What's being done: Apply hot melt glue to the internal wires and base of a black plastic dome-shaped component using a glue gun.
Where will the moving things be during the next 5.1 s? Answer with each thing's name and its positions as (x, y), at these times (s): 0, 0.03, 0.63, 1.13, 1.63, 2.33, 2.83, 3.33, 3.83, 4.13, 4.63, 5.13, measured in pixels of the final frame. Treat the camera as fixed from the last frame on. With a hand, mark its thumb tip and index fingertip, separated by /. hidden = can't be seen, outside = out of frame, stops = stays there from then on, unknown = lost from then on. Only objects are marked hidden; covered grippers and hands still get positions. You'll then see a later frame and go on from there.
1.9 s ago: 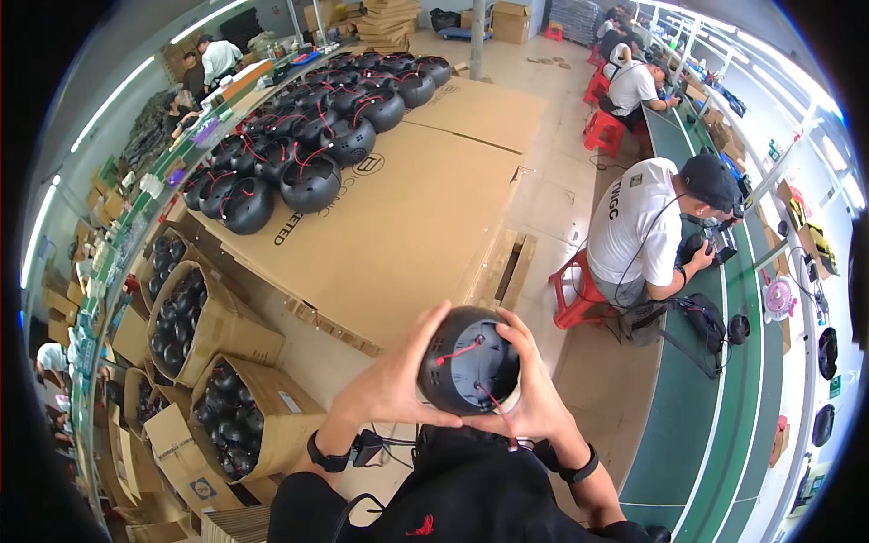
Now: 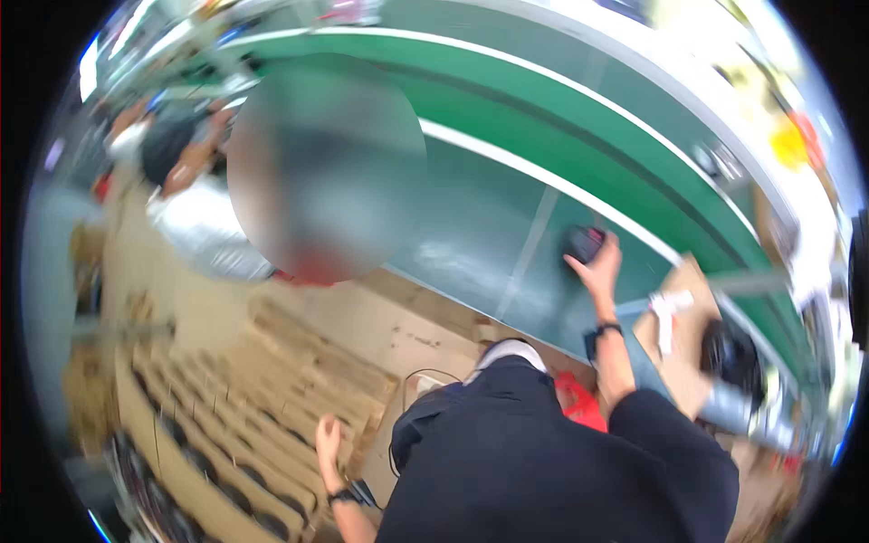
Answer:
black plastic dome with wires: (585, 244) (583, 244) (284, 344) (122, 422) (128, 424) hidden hidden hidden hidden hidden hidden hidden
black plastic dome with wires: (340, 96) (340, 96) (340, 96) (340, 96) (340, 96) (340, 96) (340, 96) (340, 96) (409, 101) (450, 121) (558, 252) (566, 235)
white hot glue gun: (668, 307) (668, 307) (668, 307) (668, 307) (668, 307) (668, 307) (664, 306) (680, 317) (643, 298) (641, 284) (615, 296) (600, 315)
left hand: (340, 427)/(338, 422) (340, 420)/(337, 414) (302, 382)/(248, 317) (120, 412)/(121, 436) (129, 419)/(139, 445) (217, 339)/(210, 322) (350, 307)/(351, 308) (388, 201)/(385, 197) (392, 109)/(375, 118) (428, 135)/(419, 125) (513, 271)/(510, 243) (531, 240)/(531, 239)
right hand: (569, 261)/(601, 232) (570, 259)/(603, 231) (333, 370)/(266, 286) (289, 275)/(287, 268) (360, 257)/(361, 252) (560, 281)/(558, 288) (643, 326)/(664, 321) (657, 324)/(659, 323) (626, 322)/(625, 316) (613, 320)/(617, 307) (589, 327)/(586, 317) (595, 337)/(597, 330)

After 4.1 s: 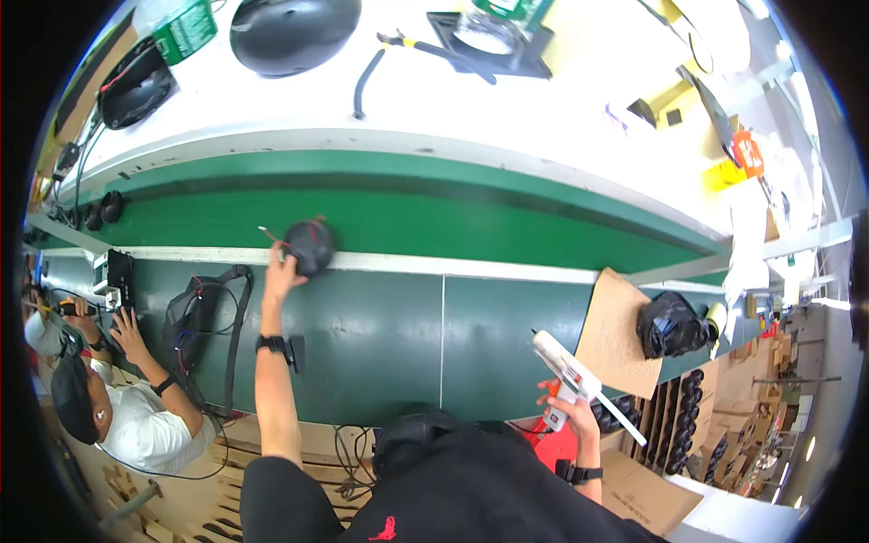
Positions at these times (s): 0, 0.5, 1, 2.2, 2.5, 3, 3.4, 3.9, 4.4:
black plastic dome with wires: (308, 247) (462, 371) (468, 366) (477, 366) (479, 366) (473, 368) (476, 369) (481, 374) (486, 365)
white hot glue gun: (569, 369) (548, 395) (536, 400) (517, 425) (519, 425) (523, 420) (526, 422) (532, 416) (519, 417)
left hand: (292, 258)/(279, 244) (437, 383)/(422, 353) (443, 353)/(442, 350) (473, 360)/(471, 358) (472, 363)/(471, 357) (459, 396)/(458, 387) (458, 404)/(460, 377) (455, 404)/(441, 374) (470, 372)/(476, 362)
right hand: (550, 400)/(550, 382) (530, 414)/(523, 405) (538, 424)/(538, 414) (529, 428)/(525, 416) (529, 429)/(527, 416) (531, 425)/(531, 414) (535, 429)/(532, 417) (540, 427)/(537, 413) (533, 427)/(531, 416)

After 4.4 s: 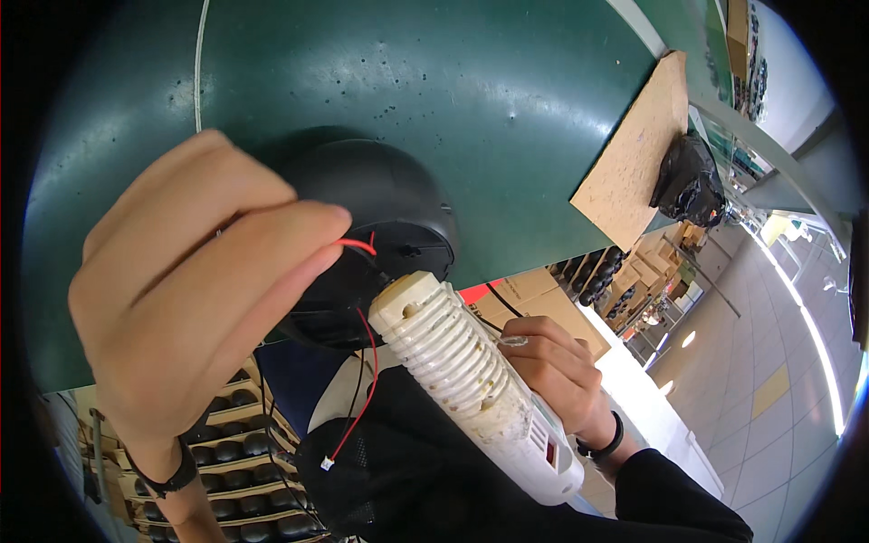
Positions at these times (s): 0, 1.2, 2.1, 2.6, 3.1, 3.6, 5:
black plastic dome with wires: (364, 238) (350, 247) (202, 262) (106, 465) outside outside hidden
white hot glue gun: (475, 384) (517, 384) (630, 157) (620, 143) (626, 159) stops
left hand: (296, 255)/(313, 212) (249, 258)/(274, 183) (240, 330)/(107, 240) (149, 462)/(91, 469) outside outside (142, 478)/(136, 468)
right hand: (498, 385)/(502, 362) (521, 388)/(525, 358) (584, 180)/(612, 163) (593, 155)/(604, 143) (429, 284)/(415, 284) (365, 275)/(359, 267) (380, 252)/(372, 276)

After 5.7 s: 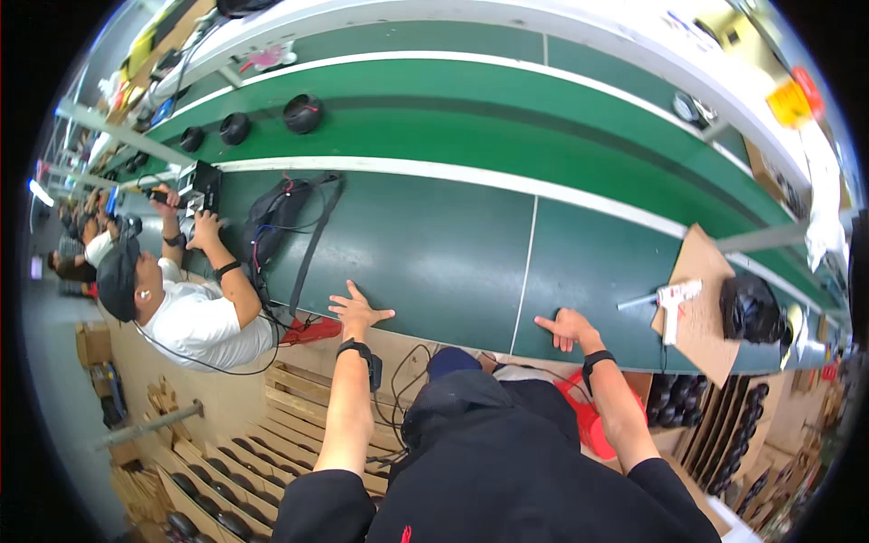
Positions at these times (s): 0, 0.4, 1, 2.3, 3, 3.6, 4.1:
black plastic dome with wires: (303, 114) (303, 114) (319, 108) (593, 281) (583, 286) (584, 277) (582, 277)
white hot glue gun: (676, 296) (676, 296) (676, 296) (690, 299) (582, 341) (566, 337) (566, 335)
left hand: (393, 316)/(344, 281) (396, 319)/(357, 284) (326, 131)/(320, 118) (523, 311)/(540, 272) (549, 277)/(551, 270) (565, 278)/(562, 274) (564, 278)/(561, 274)
right hand: (539, 320)/(560, 344) (459, 284)/(487, 308) (446, 270)/(464, 299) (675, 310)/(674, 306) (579, 369)/(588, 348) (568, 360)/(576, 346) (567, 359)/(577, 346)

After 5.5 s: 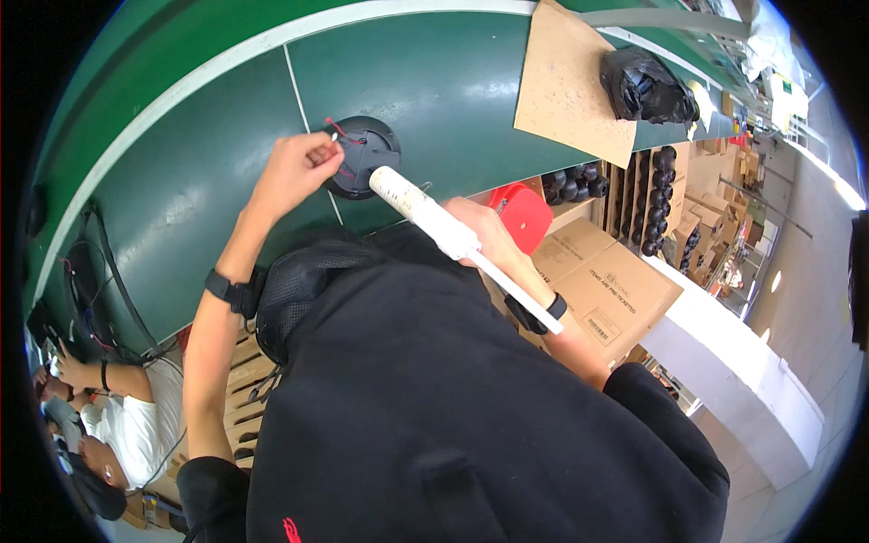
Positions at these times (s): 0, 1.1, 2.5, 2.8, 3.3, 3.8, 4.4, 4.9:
black plastic dome with wires: (361, 157) (359, 157) (256, 291) (285, 531) outside hidden hidden hidden
white hot glue gun: (425, 213) (410, 217) (481, 92) (482, 69) (474, 93) (466, 119) (461, 131) (493, 148)
left hand: (340, 156)/(335, 153) (335, 160)/(331, 159) (296, 305)/(225, 304) (287, 519)/(292, 540) (327, 541)/outside (302, 534)/(303, 540) (182, 265)/(177, 252) unknown
right hand: (446, 244)/(441, 221) (429, 241)/(438, 224) (492, 121)/(476, 106) (471, 82)/(460, 85) (437, 85)/(431, 77) (444, 136)/(441, 122) (435, 167)/(435, 152) (463, 194)/(465, 169)

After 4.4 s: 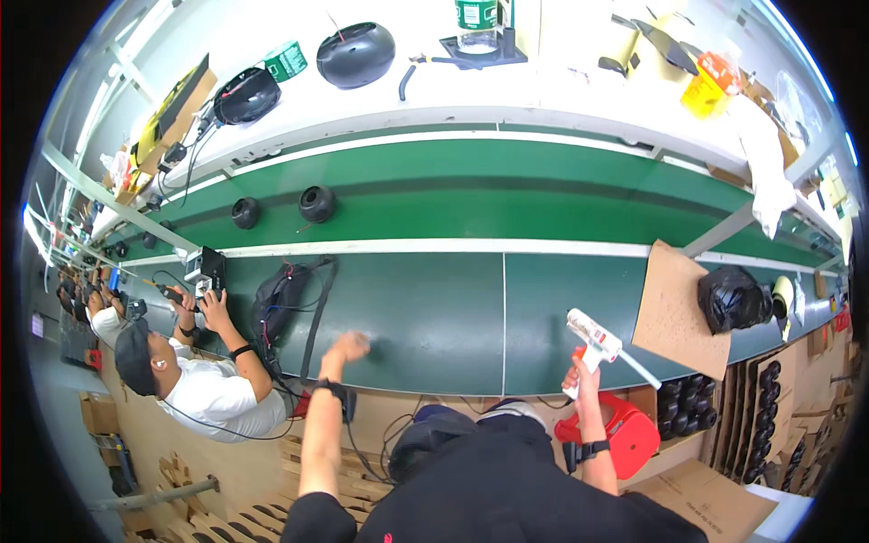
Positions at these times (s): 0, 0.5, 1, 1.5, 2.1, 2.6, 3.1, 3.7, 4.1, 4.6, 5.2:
black plastic dome with wires: (316, 204) (322, 202) (407, 256) (449, 352) (508, 356) (511, 352) (505, 352) (503, 351) (502, 351) (505, 351) (519, 346)
white hot glue gun: (595, 337) (613, 346) (597, 304) (588, 314) (583, 370) (562, 396) (548, 403) (546, 404) (551, 404) (561, 398) (553, 409)
left hand: (366, 351)/(365, 342) (336, 221)/(323, 198) (410, 255)/(408, 250) (420, 356)/(421, 346) (497, 367)/(485, 356) (495, 355)/(491, 349) (502, 347)/(501, 343) (501, 345)/(501, 342) (485, 364)/(484, 359) (502, 391)/(488, 348) (514, 340)/(515, 335)
right hand: (574, 359)/(576, 350) (588, 376)/(593, 361) (586, 345)/(589, 332) (588, 353)/(581, 336) (589, 394)/(588, 379) (579, 415)/(569, 396) (561, 412)/(554, 393) (560, 414)/(554, 394) (560, 414)/(558, 395) stops

